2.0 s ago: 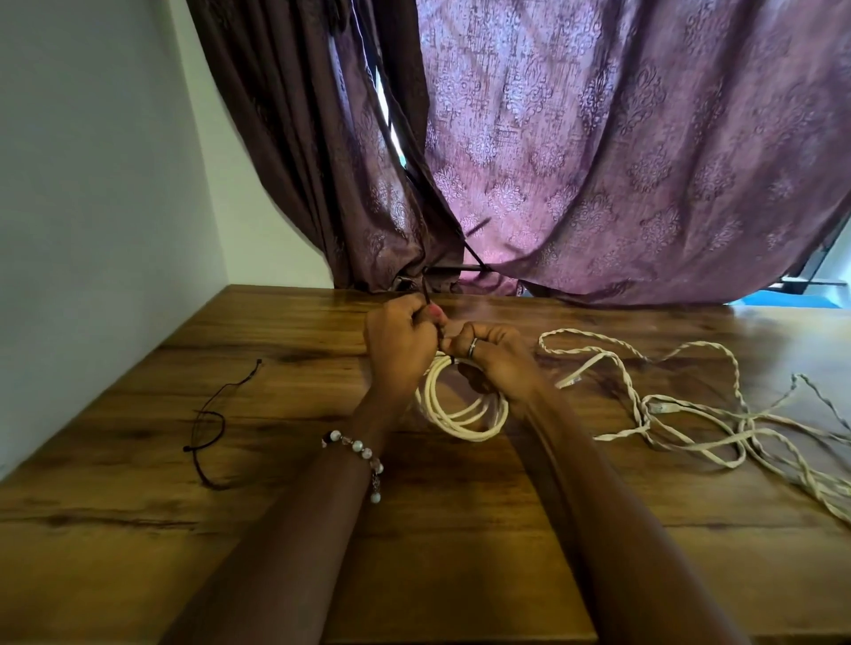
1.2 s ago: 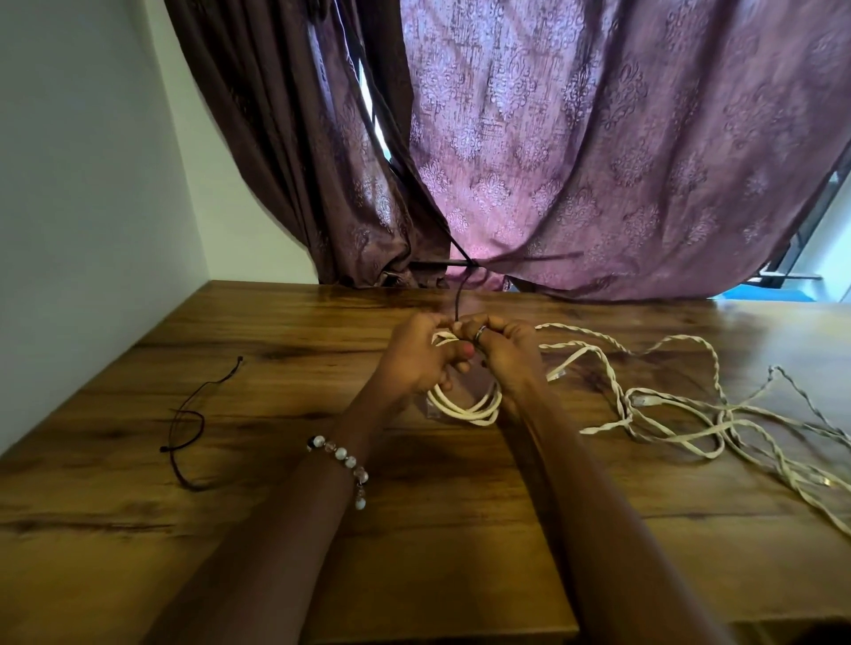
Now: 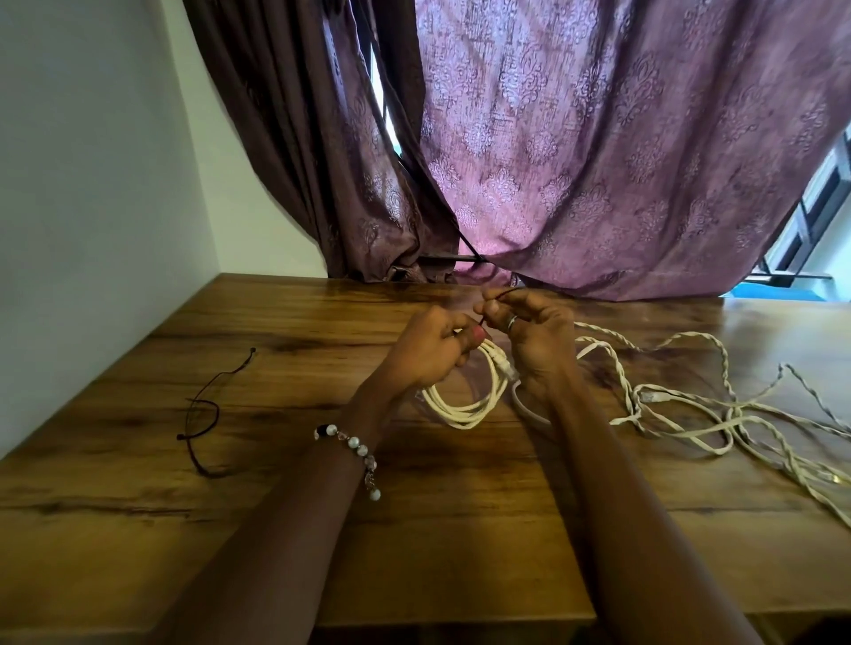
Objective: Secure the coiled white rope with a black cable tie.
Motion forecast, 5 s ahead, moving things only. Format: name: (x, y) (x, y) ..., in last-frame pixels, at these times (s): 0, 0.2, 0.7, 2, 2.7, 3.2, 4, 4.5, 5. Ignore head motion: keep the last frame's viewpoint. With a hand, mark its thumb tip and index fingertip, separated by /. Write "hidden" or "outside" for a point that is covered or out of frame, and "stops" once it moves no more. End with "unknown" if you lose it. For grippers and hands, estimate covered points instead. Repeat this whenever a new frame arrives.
coiled white rope: (465, 384) (465, 384) (503, 398) (458, 354) (460, 374) (452, 359) (450, 348) (460, 372) (466, 376)
black cable tie: (495, 301) (505, 287) (543, 274) (456, 337) (482, 326) (474, 321) (442, 316) (470, 324) (482, 326)
left hand: (477, 328)/(480, 349) (476, 328)/(472, 350) (510, 329)/(508, 347) (466, 318)/(466, 302) (480, 347)/(474, 334) (450, 321)/(450, 319) (449, 318)/(448, 305) (475, 337)/(469, 316) (478, 342)/(473, 337)
right hand: (487, 307)/(484, 297) (497, 288)/(497, 287) (520, 287)/(523, 283) (489, 303)/(461, 330) (489, 322)/(490, 307) (466, 327)/(462, 312) (491, 296)/(456, 318) (474, 324)/(471, 319) (492, 315)/(489, 312)

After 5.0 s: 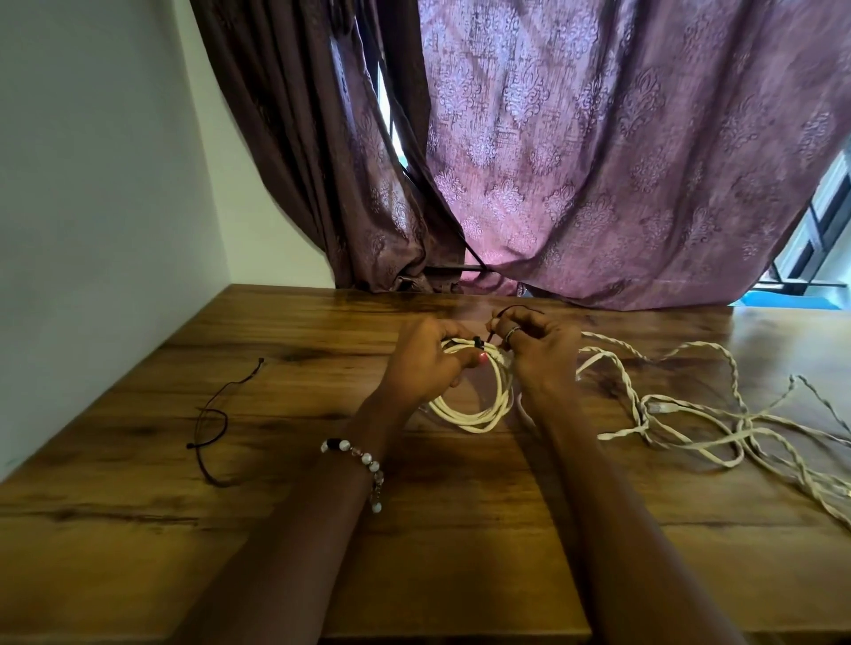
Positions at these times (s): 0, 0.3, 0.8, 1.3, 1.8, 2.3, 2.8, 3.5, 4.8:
coiled white rope: (471, 386) (467, 383) (457, 372) (449, 380) (467, 377) (472, 384) (458, 388) (457, 390) (438, 386)
black cable tie: (487, 336) (480, 333) (455, 329) (456, 367) (470, 337) (478, 342) (474, 348) (468, 349) (454, 350)
left hand: (483, 352)/(477, 347) (478, 347)/(480, 333) (455, 338)/(457, 331) (459, 338)/(458, 345) (478, 345)/(481, 332) (485, 356)/(476, 329) (480, 371)/(469, 348) (472, 369)/(464, 350) (459, 367)/(451, 346)
right hand: (497, 325)/(493, 322) (481, 325)/(481, 316) (457, 344)/(460, 324) (466, 369)/(452, 353) (492, 328)/(471, 352) (490, 346)/(489, 329) (482, 341)/(480, 330) (481, 351)/(480, 335) (484, 366)/(469, 357)

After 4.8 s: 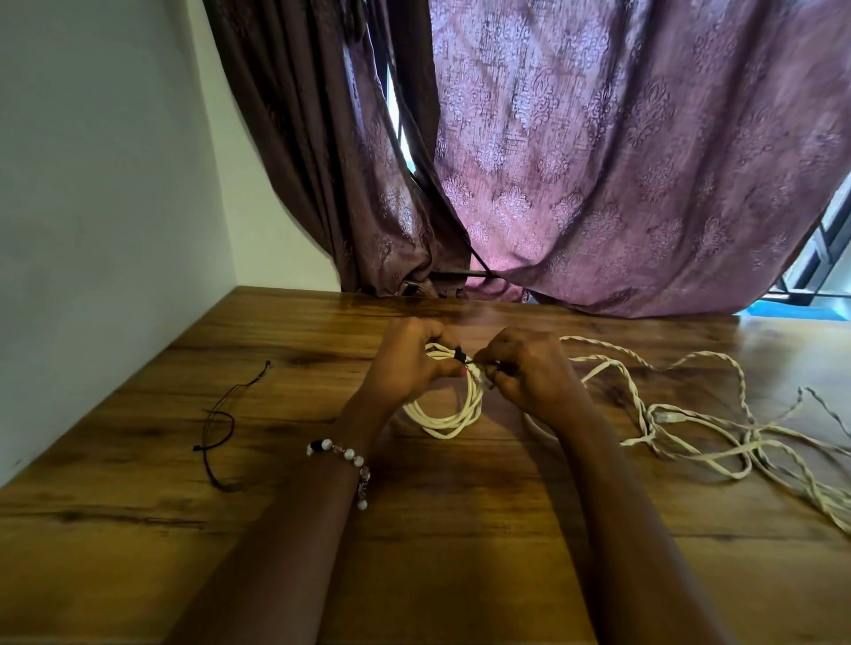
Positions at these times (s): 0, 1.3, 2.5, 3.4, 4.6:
right hand: (491, 372)/(476, 363) (488, 360)/(471, 359) (496, 375)/(486, 355) (489, 361)/(482, 359) (487, 354)/(479, 355)

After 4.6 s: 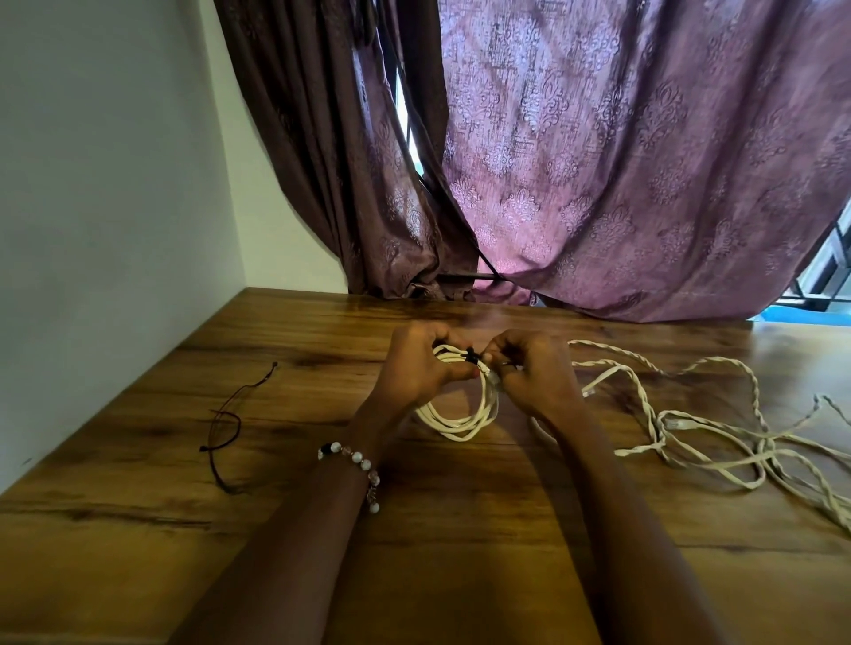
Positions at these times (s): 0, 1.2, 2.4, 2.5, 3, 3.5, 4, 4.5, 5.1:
coiled white rope: (457, 395) (461, 394) (468, 399) (468, 399) (464, 395) (471, 399) (471, 394) (481, 392) (572, 381)
black cable tie: (473, 356) (475, 356) (482, 361) (482, 363) (475, 356) (483, 361) (481, 354) (480, 347) (588, 345)
left hand: (475, 375)/(466, 351) (481, 376)/(468, 351) (486, 383)/(479, 358) (487, 383)/(482, 360) (479, 377)/(471, 354) (488, 380)/(480, 357) (485, 375)/(477, 350) (484, 361)/(477, 349) (516, 320)/(552, 346)
right hand: (494, 358)/(486, 359) (489, 363)/(488, 356) (494, 371)/(488, 363) (492, 372)/(487, 363) (488, 363)/(482, 361) (487, 369)/(481, 363) (489, 359)/(482, 359) (491, 339)/(481, 357) (643, 395)/(643, 385)

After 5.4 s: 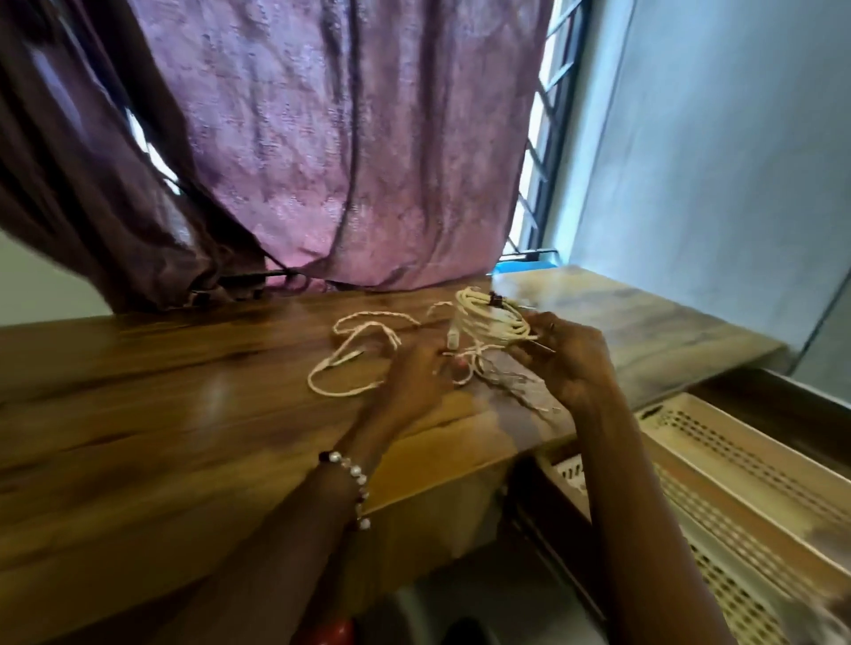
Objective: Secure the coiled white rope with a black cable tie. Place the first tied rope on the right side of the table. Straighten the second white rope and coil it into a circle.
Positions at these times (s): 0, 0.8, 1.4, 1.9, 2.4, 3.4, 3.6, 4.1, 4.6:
coiled white rope: (489, 317) (581, 365) stops
black cable tie: (496, 301) (606, 370) (597, 366) (597, 366) (597, 366) hidden hidden hidden hidden
twisted white rope: (396, 346) (416, 338) (416, 287) (219, 264) (177, 237) (221, 290) (203, 289) (211, 299) (209, 305)
twisted white rope: (445, 306) (445, 306) (445, 306) (445, 306) (445, 306) (414, 302) (411, 299) (417, 301) (441, 301)
left hand: (464, 364)/(467, 357) (434, 323)/(438, 333) (399, 282)/(406, 283) (202, 249)/(176, 243) (164, 313)/(174, 335) (146, 313)/(147, 322) (256, 335)/(244, 340) (211, 343)/(220, 355) (208, 325)/(221, 329)
right hand: (525, 320)/(520, 321) (602, 365)/(604, 375) (497, 360)/(508, 350) (358, 353)/(373, 320) (377, 248)/(371, 248) (345, 358)/(331, 350) (323, 368)/(314, 366) (364, 309)/(365, 317) (263, 345)/(273, 320)

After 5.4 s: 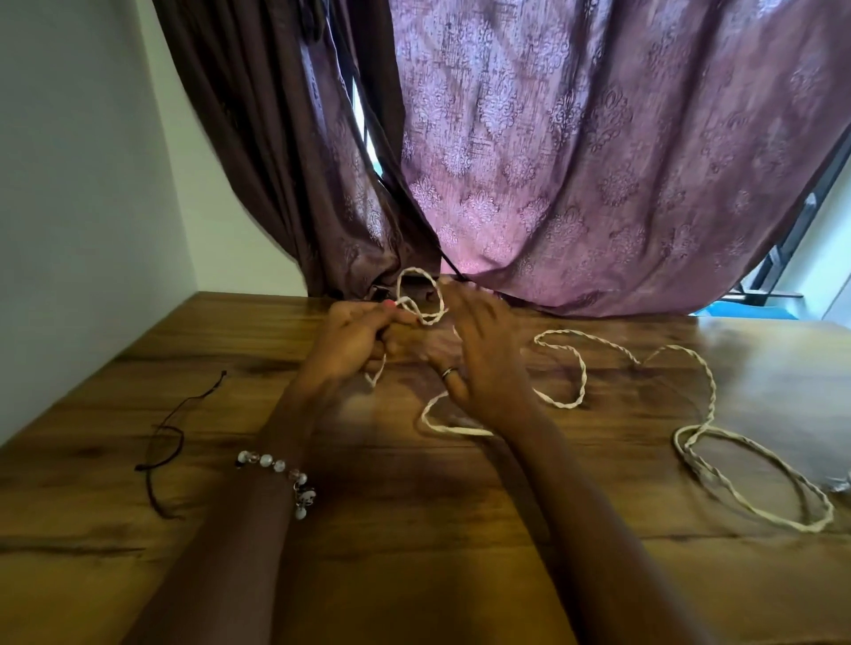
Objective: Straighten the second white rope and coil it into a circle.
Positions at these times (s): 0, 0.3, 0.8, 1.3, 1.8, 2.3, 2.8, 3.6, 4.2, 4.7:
twisted white rope: (423, 317) (441, 328) (470, 325) (457, 349) (472, 339) (462, 351) (473, 347) (425, 360) (489, 367) (480, 341)
left hand: (393, 301)/(415, 320) (406, 312)/(418, 347) (385, 308)/(413, 311) (368, 302)/(376, 273) (411, 319)/(430, 354) (402, 314)/(421, 343) (388, 305)/(407, 319) (277, 275)/(280, 289) (408, 325)/(423, 346) (349, 283)/(365, 305)
right hand: (427, 346)/(443, 286) (441, 346)/(448, 337) (492, 319)/(477, 324) (440, 400)/(432, 372) (448, 331)/(453, 331) (447, 330)/(440, 344) (461, 325)/(458, 340) (439, 379)/(431, 365) (436, 347)/(428, 338) (447, 355)/(455, 368)

